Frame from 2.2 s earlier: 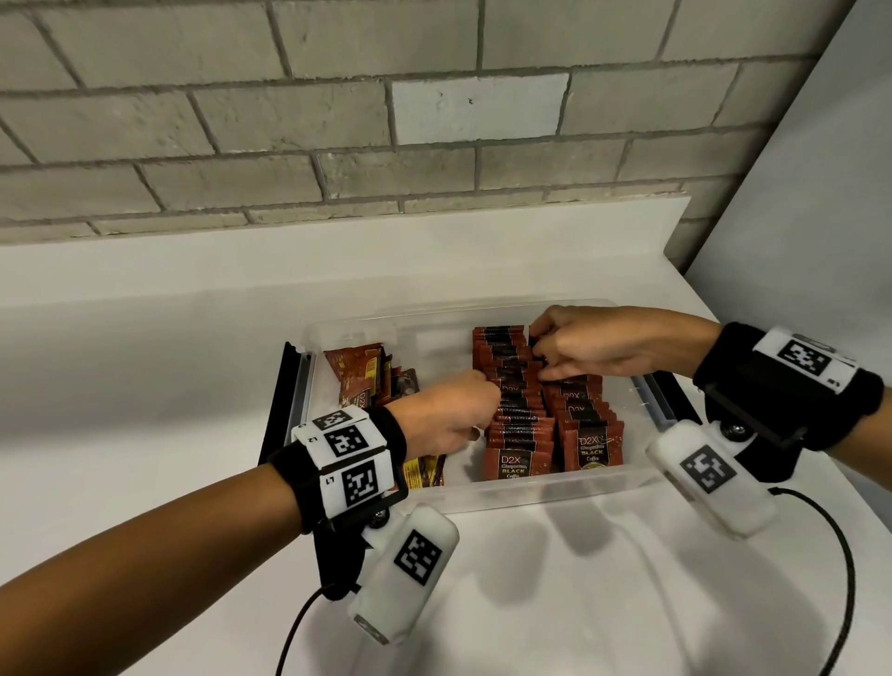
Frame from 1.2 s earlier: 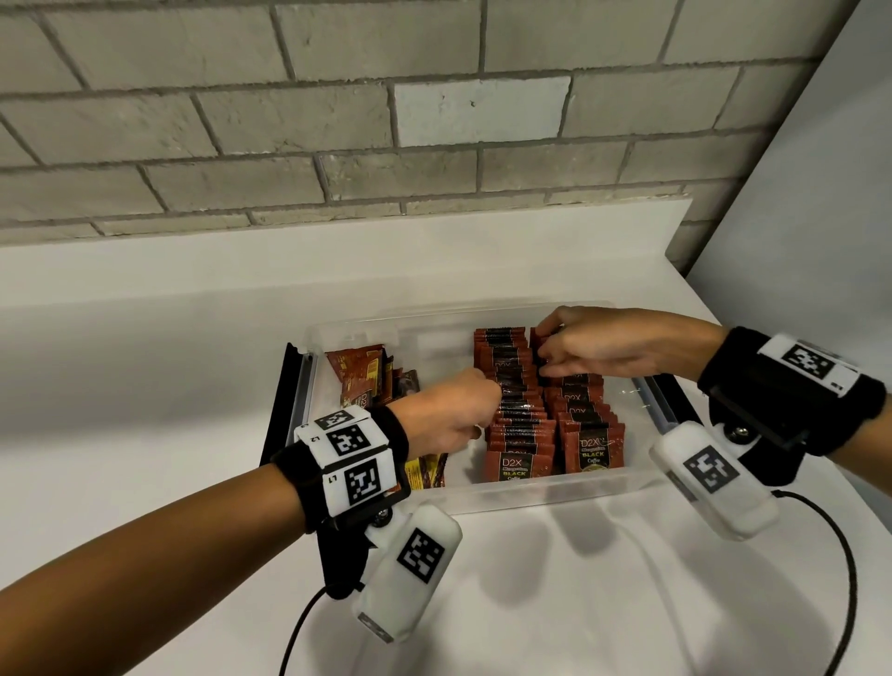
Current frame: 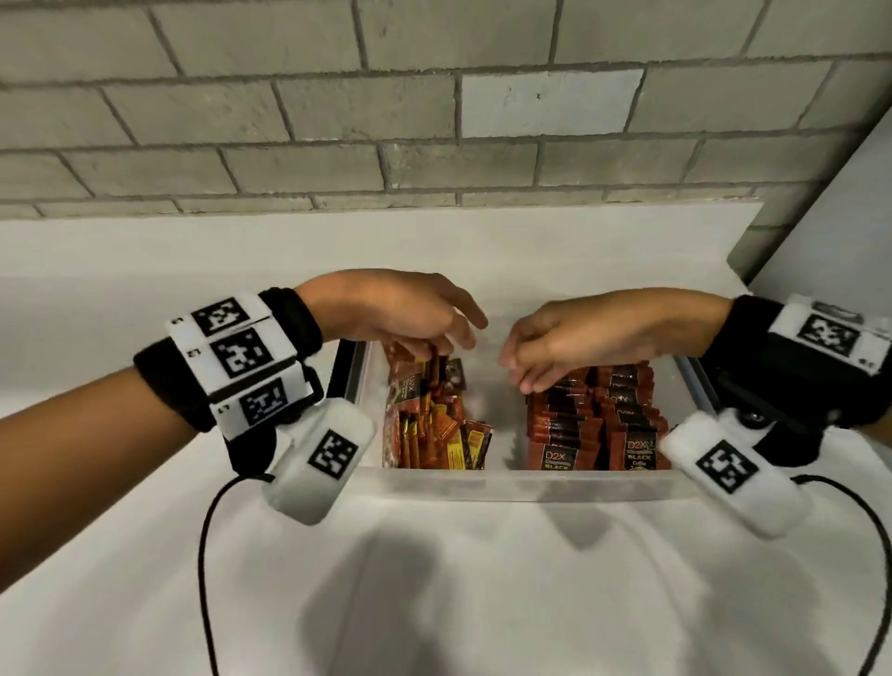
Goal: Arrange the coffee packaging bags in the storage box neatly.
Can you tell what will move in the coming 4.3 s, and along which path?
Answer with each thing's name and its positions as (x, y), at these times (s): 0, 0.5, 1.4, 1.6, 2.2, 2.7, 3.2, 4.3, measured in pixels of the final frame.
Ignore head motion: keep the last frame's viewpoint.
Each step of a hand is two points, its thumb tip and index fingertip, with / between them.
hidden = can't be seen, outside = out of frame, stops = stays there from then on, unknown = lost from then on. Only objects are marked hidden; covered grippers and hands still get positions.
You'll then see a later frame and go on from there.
bunch of red coffee sachets: (432, 425) (420, 422) (405, 424) (428, 423) (489, 360) (540, 345) (544, 407) (522, 412)
left hand: (473, 338)/(492, 326) (345, 402)/(411, 354) (368, 408)/(425, 344) (414, 446)/(444, 356) (402, 298)/(390, 268) (513, 263)/(516, 262) (562, 362)/(593, 342) (530, 407)/(519, 374)
right hand: (510, 363)/(502, 368) (413, 455)/(437, 433) (408, 425)/(406, 435) (424, 431)/(418, 434) (493, 372)/(466, 349) (530, 359)/(504, 292) (534, 406)/(517, 313) (599, 407)/(573, 385)

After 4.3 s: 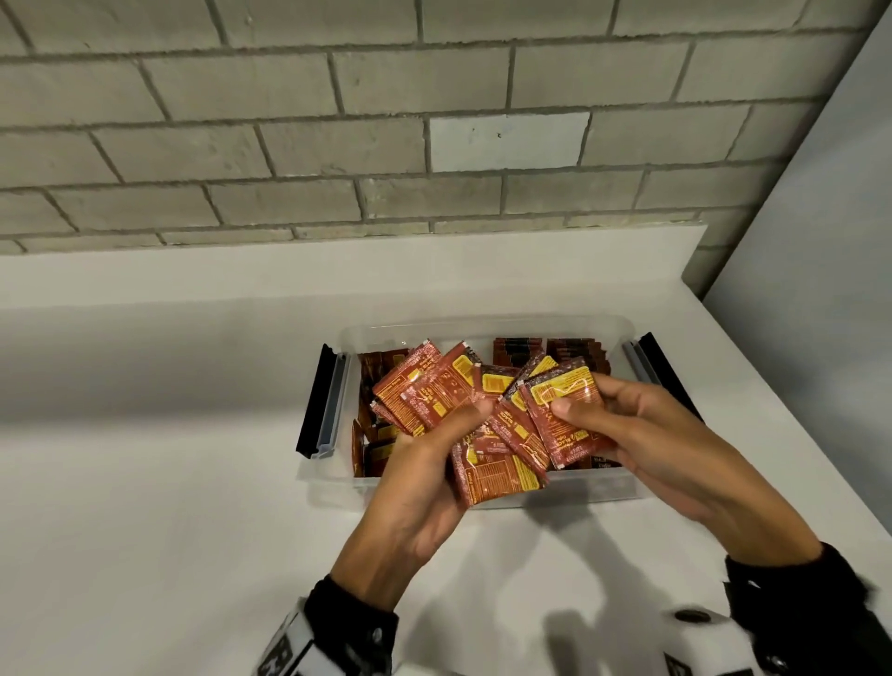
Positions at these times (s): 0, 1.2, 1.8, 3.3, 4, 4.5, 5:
bunch of red coffee sachets: (488, 415) (489, 421) (480, 409) (493, 400) (478, 387) (486, 389) (487, 393)
left hand: (495, 410)/(486, 383) (510, 409)/(514, 385) (500, 407)/(475, 369) (495, 403)/(478, 370) (480, 366)/(482, 350) (497, 367)/(499, 340) (490, 366)/(486, 337)
right hand: (556, 408)/(535, 390) (512, 435)/(567, 372) (577, 376)/(575, 356) (571, 380)/(554, 365) (527, 406)/(528, 380) (532, 393)/(528, 372) (540, 405)/(532, 382)

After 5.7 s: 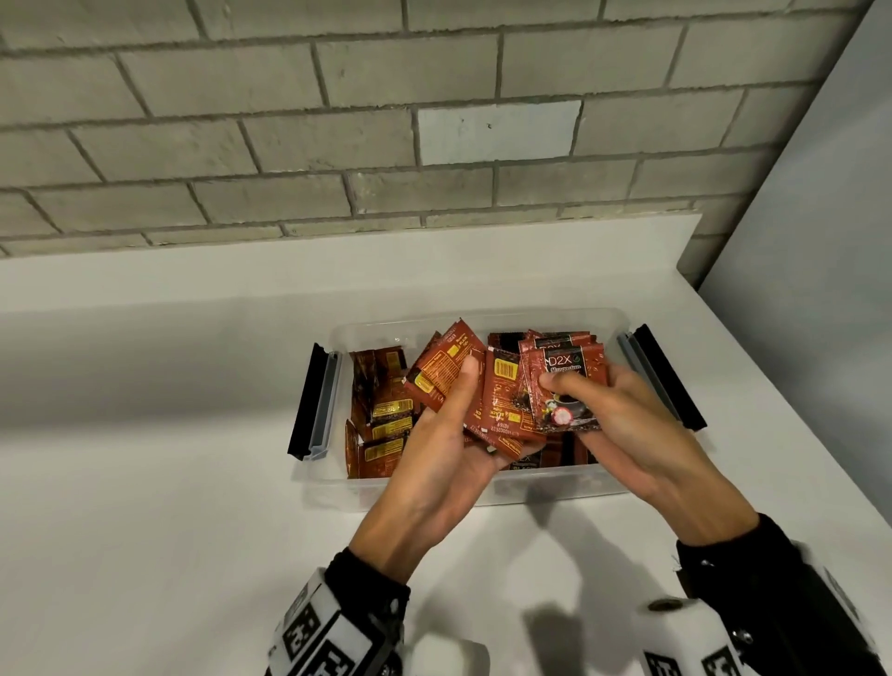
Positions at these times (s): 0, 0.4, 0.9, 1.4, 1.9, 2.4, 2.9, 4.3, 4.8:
bunch of red coffee sachets: (506, 387) (517, 379) (545, 365) (549, 349) (503, 369) (518, 384) (519, 392) (514, 385) (515, 372)
left hand: (480, 364)/(503, 358) (512, 392)/(508, 351) (500, 386)/(473, 299) (541, 374)/(457, 296) (484, 349)/(512, 338) (514, 401)/(498, 367) (487, 389)/(476, 377) (484, 360)/(469, 352) (469, 362)/(470, 350)
right hand: (537, 376)/(534, 351) (553, 365)/(557, 330) (577, 372)/(555, 328) (572, 344)/(553, 323) (528, 376)/(517, 357) (546, 368)/(535, 359) (571, 367)/(557, 356) (554, 378)/(546, 358) (561, 359)/(550, 350)

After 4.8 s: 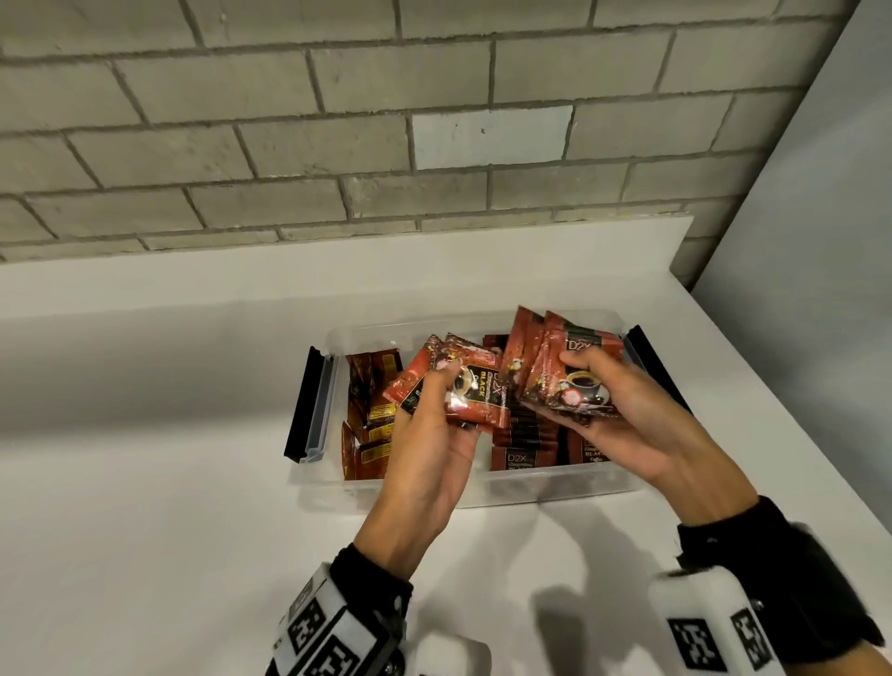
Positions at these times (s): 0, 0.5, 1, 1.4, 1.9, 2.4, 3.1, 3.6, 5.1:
bunch of red coffee sachets: (509, 374) (505, 379) (520, 363) (515, 372) (523, 385) (532, 382) (513, 364) (509, 381) (511, 321)
left hand: (463, 363)/(465, 351) (479, 364)/(469, 342) (507, 392)/(498, 365) (488, 376)/(486, 354) (502, 386)/(495, 378) (468, 336)/(518, 402) (526, 397)/(491, 338) (534, 438)/(505, 357) (445, 320)/(455, 289)
right hand: (554, 360)/(544, 351) (542, 382)/(542, 365) (541, 357)/(528, 333) (545, 364)/(532, 357) (540, 376)/(522, 344) (534, 382)/(519, 355) (502, 378)/(497, 335) (505, 384)/(505, 325) (488, 288)/(504, 262)

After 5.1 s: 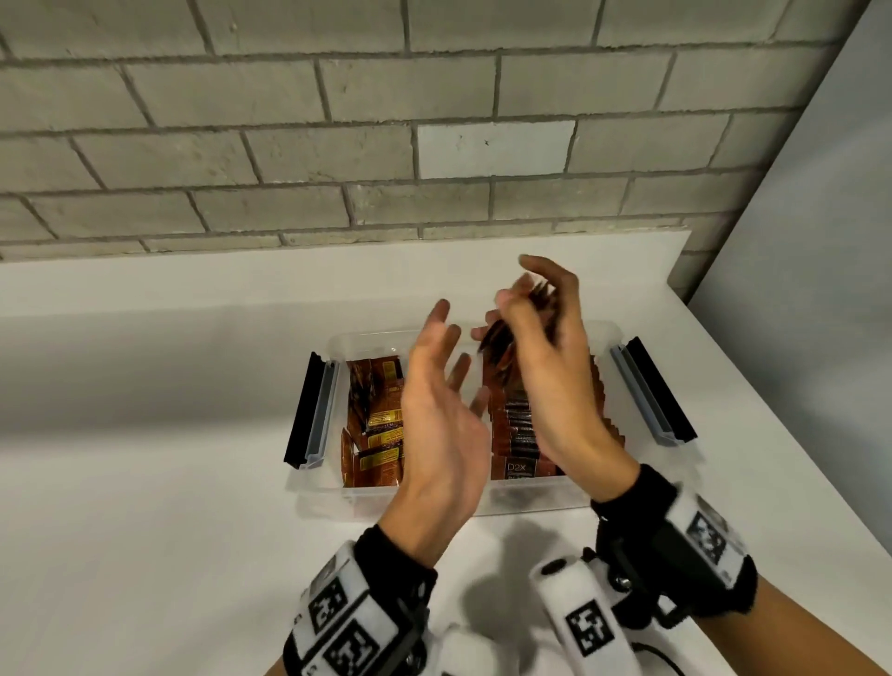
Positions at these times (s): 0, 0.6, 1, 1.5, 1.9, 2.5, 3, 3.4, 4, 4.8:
bunch of red coffee sachets: (516, 332) (476, 348) (474, 353) (441, 325) (458, 376) (458, 405) (450, 393) (452, 394) (448, 390) (450, 380)
left hand: (451, 330)/(460, 298) (438, 326)/(477, 309) (447, 318)/(478, 316) (420, 287)/(455, 299) (427, 377)/(444, 387) (402, 429)/(434, 396) (394, 440)/(408, 422) (395, 437)/(450, 424) (407, 448)/(458, 418) (404, 432)/(458, 407)
right hand: (494, 298)/(509, 273) (452, 332)/(470, 276) (456, 312)/(455, 301) (439, 350)/(426, 287) (444, 400)/(438, 341) (447, 424)/(451, 395) (450, 413)/(434, 363) (457, 411)/(425, 357) (451, 410)/(411, 352) (488, 370)/(492, 369)

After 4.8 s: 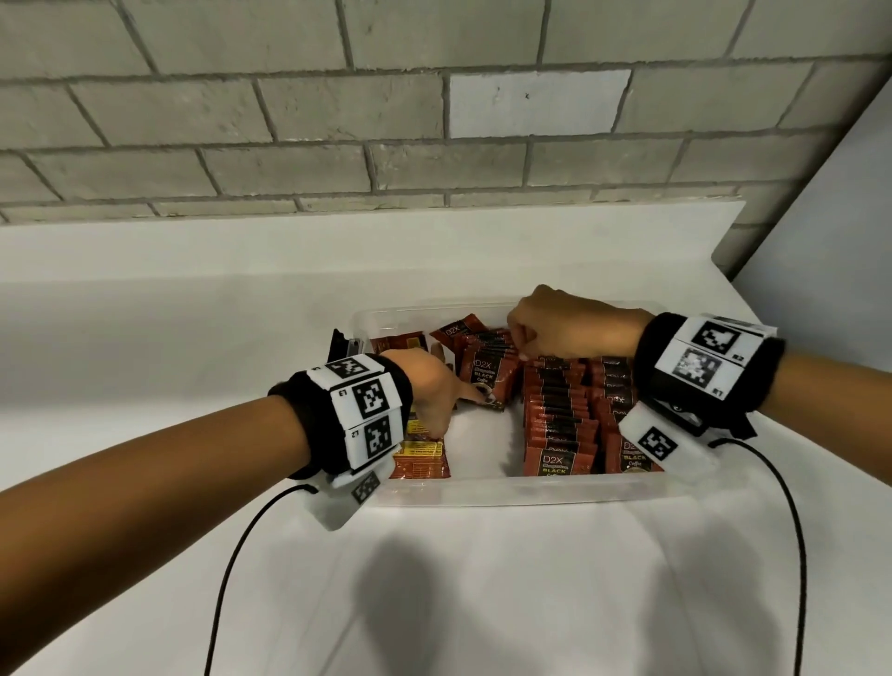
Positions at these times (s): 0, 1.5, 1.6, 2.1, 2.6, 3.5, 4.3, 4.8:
left hand: (432, 418)/(487, 391) (443, 428)/(496, 398) (443, 433)/(498, 401) (447, 439)/(499, 400) stops
right hand: (521, 353)/(525, 352) (529, 333)/(510, 339) (526, 331)/(504, 339) (533, 321)/(509, 321) (535, 337)/(529, 334) (542, 329)/(515, 326) (535, 355)/(527, 349) (522, 342)/(509, 332)

